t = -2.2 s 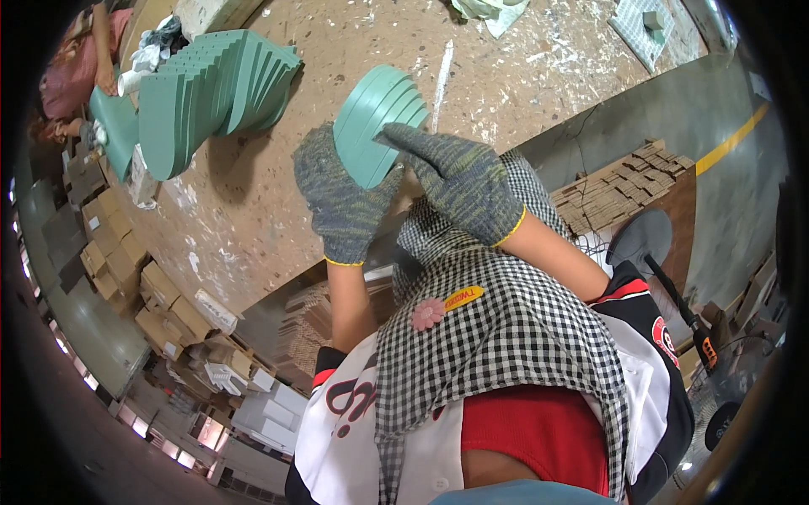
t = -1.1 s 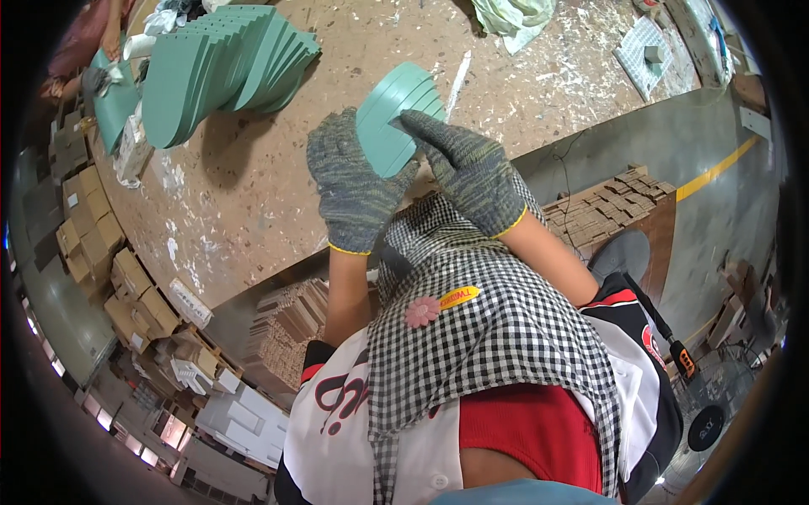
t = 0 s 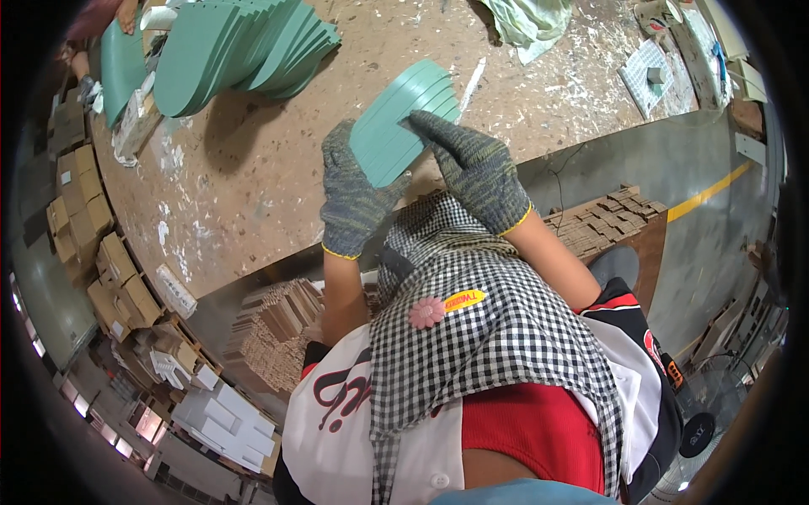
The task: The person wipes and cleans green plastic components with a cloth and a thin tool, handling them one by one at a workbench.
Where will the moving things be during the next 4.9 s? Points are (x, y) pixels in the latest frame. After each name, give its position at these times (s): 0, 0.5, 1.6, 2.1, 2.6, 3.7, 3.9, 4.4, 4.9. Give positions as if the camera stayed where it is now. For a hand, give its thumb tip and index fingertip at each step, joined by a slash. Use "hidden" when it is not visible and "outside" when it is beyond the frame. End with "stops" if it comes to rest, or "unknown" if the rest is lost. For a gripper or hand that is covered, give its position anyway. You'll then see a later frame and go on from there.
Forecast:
thin metal scraper blade: (410, 124) (407, 124) (410, 114) (409, 117) (402, 124) (378, 157) (383, 146) stops
left hand: (408, 175)/(349, 124) (408, 173)/(354, 126) (406, 170)/(354, 124) (407, 169)/(354, 123) (408, 198)/(345, 134) (406, 177)/(357, 130) stops
right hand: (432, 153)/(419, 116) (437, 145)/(419, 116) (438, 139)/(419, 109) (435, 139)/(421, 112) (422, 154)/(405, 123) (406, 184)/(385, 146) (408, 175)/(388, 140) (408, 173)/(387, 140) (399, 185)/(382, 146)

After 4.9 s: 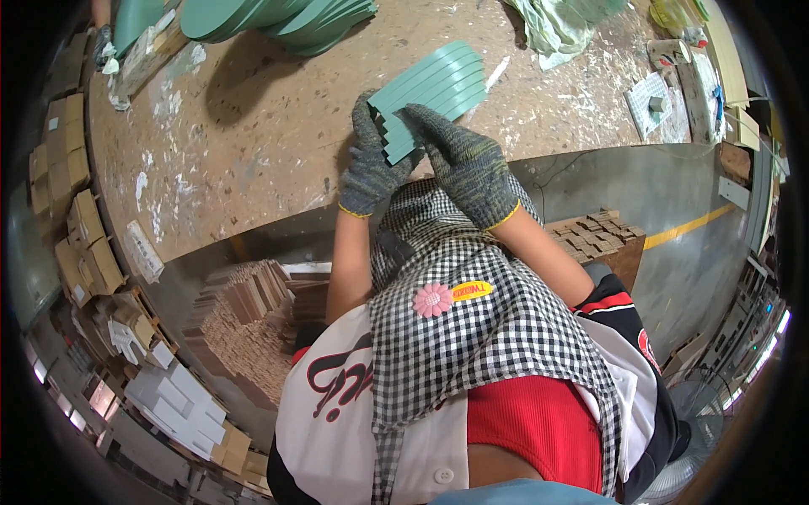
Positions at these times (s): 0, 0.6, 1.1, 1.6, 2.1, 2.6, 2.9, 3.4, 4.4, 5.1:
thin metal scraper blade: (403, 115) (400, 133) (392, 141) (386, 147) (413, 103) (400, 114) (400, 115) (408, 102) (437, 80) (454, 73)
left hand: (413, 154)/(372, 97) (415, 153)/(367, 96) (412, 149)/(369, 95) (409, 141)/(371, 93) (413, 151)/(366, 95) (410, 152)/(368, 99) (411, 152)/(368, 99) (412, 147)/(371, 98) (423, 148)/(372, 95) (428, 161)/(370, 91)
right hand: (415, 157)/(405, 113) (427, 168)/(405, 131) (419, 170)/(399, 134) (419, 172)/(396, 138) (425, 141)/(416, 102) (419, 153)/(406, 113) (418, 158)/(408, 112) (420, 143)/(410, 101) (457, 117)/(442, 78) (482, 92)/(475, 65)

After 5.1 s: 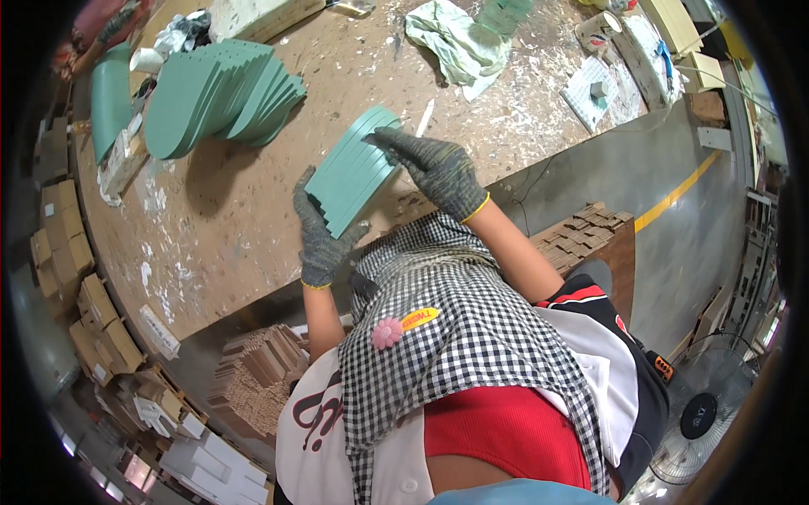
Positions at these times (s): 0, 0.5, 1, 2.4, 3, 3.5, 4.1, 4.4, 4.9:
small stack of green rounded panels: (353, 169) (351, 182) (348, 193) (344, 198) (342, 203) (340, 203) (339, 204) (336, 207) (334, 210)
thin metal scraper blade: (374, 140) (401, 126) (395, 141) (386, 145) (391, 147) (381, 156) (387, 158) (384, 161) (386, 154)
left hand: (371, 221)/(311, 173) (356, 237)/(296, 192) (352, 242)/(305, 200) (347, 246)/(312, 206) (342, 250)/(306, 211) (341, 250)/(302, 210) (339, 253)/(301, 215) (338, 254)/(297, 215) (340, 264)/(290, 215)
right hand: (402, 150)/(391, 127) (412, 135)/(404, 122) (412, 141)/(396, 140) (402, 154)/(388, 143) (408, 151)/(392, 146) (401, 176)/(386, 150) (407, 176)/(394, 156) (405, 186)/(392, 154) (403, 182)/(387, 153)

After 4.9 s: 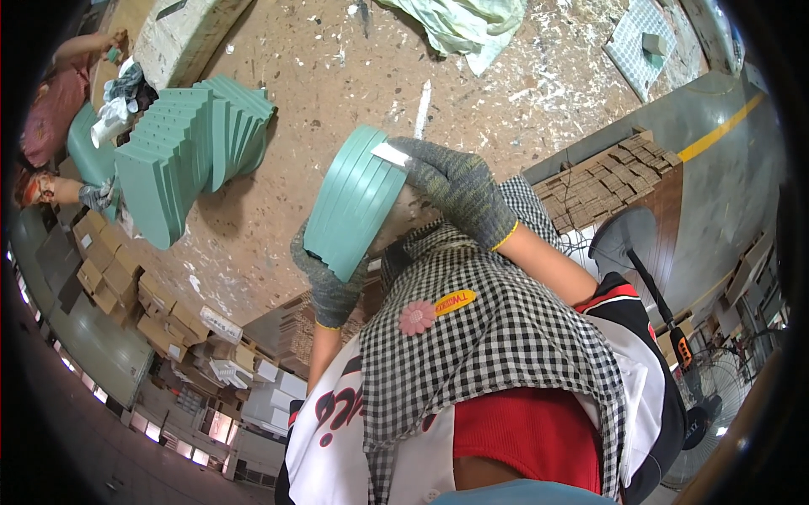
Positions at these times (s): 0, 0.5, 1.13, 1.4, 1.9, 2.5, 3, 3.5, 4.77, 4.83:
small stack of green rounded panels: (354, 202) (354, 201) (350, 203) (352, 204) (349, 202) (350, 200) (352, 196) (351, 196) (364, 153) (351, 208)
thin metal scraper blade: (391, 154) (390, 146) (379, 163) (392, 151) (390, 174) (370, 200) (364, 203) (331, 205) hidden hidden
pale green-white cloth: (459, 21) (459, 21) (459, 21) (459, 21) (459, 21) (459, 21) (459, 21) (459, 21) (339, 255) (338, 222)
left hand: (370, 254)/(308, 223) (365, 249)/(309, 227) (363, 250)/(309, 228) (368, 255)/(306, 227) (368, 257)/(300, 228) (370, 256)/(299, 225) (372, 247)/(343, 217) (373, 234)/(315, 208) (377, 216)/(312, 195) (381, 220)/(313, 189)
right hand: (416, 182)/(391, 155) (402, 178)/(385, 148) (397, 219)/(379, 164) (406, 190)/(390, 148) (418, 201)/(397, 173) (409, 231)/(369, 198) (399, 231)/(364, 200) (364, 207)/(351, 189) (324, 213)/(309, 191) (336, 210)/(308, 188)

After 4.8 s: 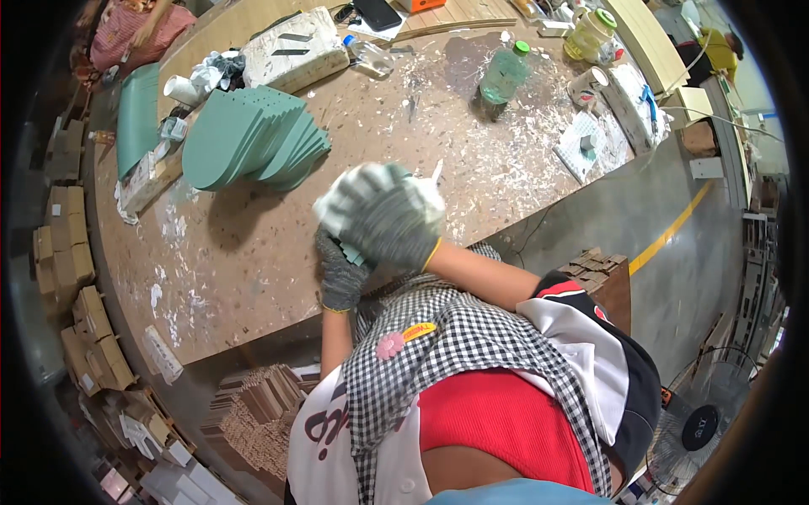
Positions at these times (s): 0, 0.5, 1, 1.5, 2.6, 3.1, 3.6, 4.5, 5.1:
small stack of green rounded panels: (362, 234) (380, 196) (377, 208) (383, 210) (385, 209) (385, 200) (395, 185) (380, 209) (374, 205)
pale green-white cloth: (377, 198) (373, 209) (468, 115) (521, 50) (468, 102) (358, 202) (357, 231) (429, 212) (430, 210)
clear green bottle with green cap: (504, 74) (504, 74) (504, 74) (506, 76) (508, 98) stops
left hand: (382, 249)/(337, 211) (366, 246)/(366, 220) (385, 249)/(329, 213) (391, 237)/(351, 214) (399, 250)/(345, 218) (397, 248)/(379, 224) (383, 240)/(372, 218) (390, 247)/(349, 220) (391, 251)/(347, 217)
right hand: (360, 216)/(348, 191) (356, 242)/(337, 226) (465, 105)/(465, 97) (516, 51)/(525, 46) (478, 108)/(474, 83) (363, 247)/(338, 224) (351, 272)/(328, 253) (408, 163)/(401, 169) (395, 159)/(390, 167)

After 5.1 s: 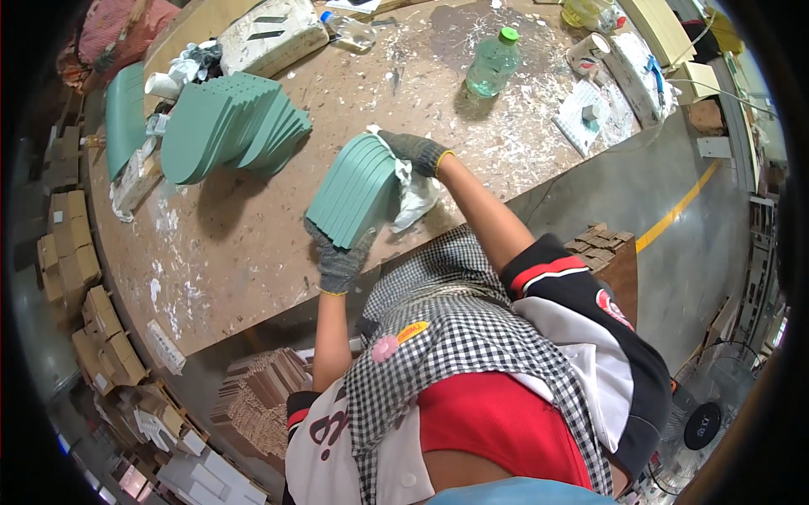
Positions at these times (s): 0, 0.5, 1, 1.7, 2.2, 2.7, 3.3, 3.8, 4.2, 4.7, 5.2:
small stack of green rounded panels: (353, 189) (338, 216) (342, 186) (368, 162) (374, 165) (356, 199) (376, 183) (358, 163) (346, 198) (349, 178) (366, 170)
pale green-white cloth: (411, 189) (361, 180) (369, 183) (324, 209) (342, 186) (415, 190) (483, 29) (492, 40) (550, 117) (494, 30) (430, 87)
clear green bottle with green cap: (493, 64) (493, 64) (493, 64) (493, 64) (493, 64) (493, 64) (479, 68) (480, 69) (556, 63) (480, 54) (483, 26)
left hand: (374, 235)/(326, 204) (368, 230)/(323, 204) (375, 221)/(326, 195) (368, 223)/(337, 200) (373, 224)/(347, 196) (375, 238)/(315, 212) (383, 216)/(339, 166) (373, 194)/(325, 163) (368, 226)/(311, 208) (374, 210)/(314, 202) (383, 198)/(323, 176)
right hand: (369, 140)/(367, 148) (357, 196)/(349, 175) (363, 239)/(348, 209) (311, 243)/(298, 213) (327, 208)/(321, 172) (383, 144)/(368, 148) (473, 40)/(477, 21) (490, 45)/(498, 30) (560, 79)/(549, 73) (487, 34)/(492, 17) (447, 69)/(434, 50)

